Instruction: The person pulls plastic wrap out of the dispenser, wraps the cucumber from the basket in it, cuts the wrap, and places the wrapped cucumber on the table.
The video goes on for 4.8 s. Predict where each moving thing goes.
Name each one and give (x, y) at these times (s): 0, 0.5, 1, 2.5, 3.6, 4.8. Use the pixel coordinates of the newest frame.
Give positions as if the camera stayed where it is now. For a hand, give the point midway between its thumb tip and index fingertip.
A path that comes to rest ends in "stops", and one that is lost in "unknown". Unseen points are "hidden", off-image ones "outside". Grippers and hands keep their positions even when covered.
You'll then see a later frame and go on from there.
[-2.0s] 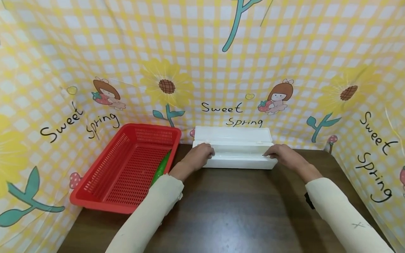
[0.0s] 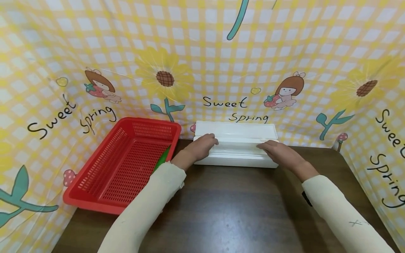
clear plastic wrap sheet: (238, 147) (237, 148) (238, 147) (242, 161) (245, 187) (238, 199)
left hand: (206, 146) (205, 149) (203, 147) (200, 168) (205, 232) outside
right hand: (253, 149) (255, 150) (260, 150) (280, 172) (278, 240) (257, 249)

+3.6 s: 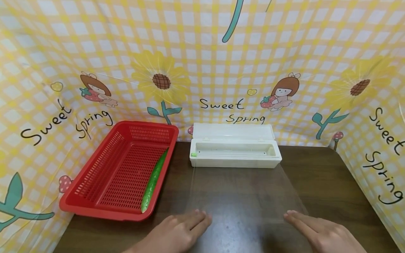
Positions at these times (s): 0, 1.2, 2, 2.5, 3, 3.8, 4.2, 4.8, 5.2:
clear plastic wrap sheet: (244, 188) (237, 201) stops
left hand: (205, 234) outside outside outside outside (171, 217) (146, 171) (150, 182) (146, 177)
right hand: (277, 240) (257, 250) (259, 248) (257, 250) (260, 246) stops

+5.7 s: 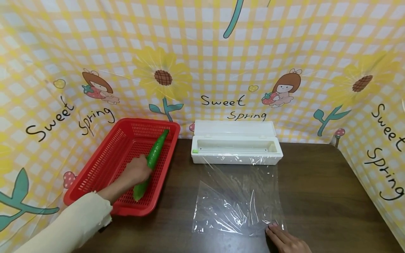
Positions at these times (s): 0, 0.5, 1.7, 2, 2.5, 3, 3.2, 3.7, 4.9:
green cucumber: (151, 164) (149, 154) (169, 141) (179, 137) (202, 144) (228, 157) (238, 168) (245, 187) (240, 210)
left hand: (141, 165) (142, 154) (158, 145) (167, 145) (186, 152) (206, 162) (214, 170) (225, 186) (226, 204)
right hand: (257, 239) (258, 240) (262, 235) stops

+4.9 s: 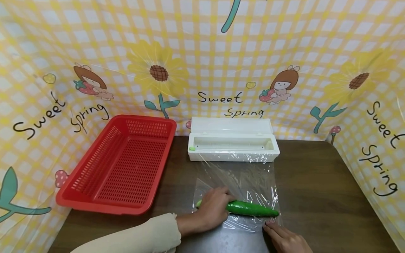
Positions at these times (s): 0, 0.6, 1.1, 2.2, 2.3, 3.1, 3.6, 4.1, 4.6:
clear plastic wrap sheet: (235, 191) (235, 188) (235, 184) stops
left hand: (223, 202) (226, 205) (230, 203) (215, 209) (214, 209) (211, 203) (210, 196) stops
right hand: (260, 230) (260, 224) (259, 213) (258, 206) (257, 206) (257, 208) (255, 202) stops

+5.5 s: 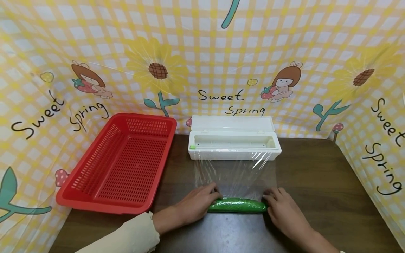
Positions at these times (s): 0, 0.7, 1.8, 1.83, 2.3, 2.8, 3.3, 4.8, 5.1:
right hand: (257, 200) (239, 204) (239, 203) (239, 203) (239, 203) (239, 202) (238, 202) (235, 201) (235, 200)

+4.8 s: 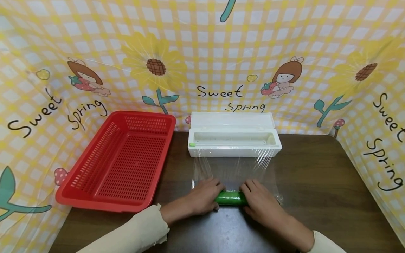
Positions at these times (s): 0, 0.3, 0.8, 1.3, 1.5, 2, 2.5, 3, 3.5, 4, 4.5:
green cucumber: (235, 198) (234, 198) (235, 197) (235, 196) (236, 196) (237, 195) (236, 193) (236, 193) (236, 190) stops
left hand: (215, 198) (215, 198) (213, 185) (226, 193) (228, 194) (221, 193) (222, 195) (224, 189) (221, 187) (222, 189) (220, 183)
right hand: (235, 199) (235, 198) (236, 198) (237, 197) (237, 197) (236, 196) (232, 192) (232, 190) (233, 190) (232, 186) (233, 186)

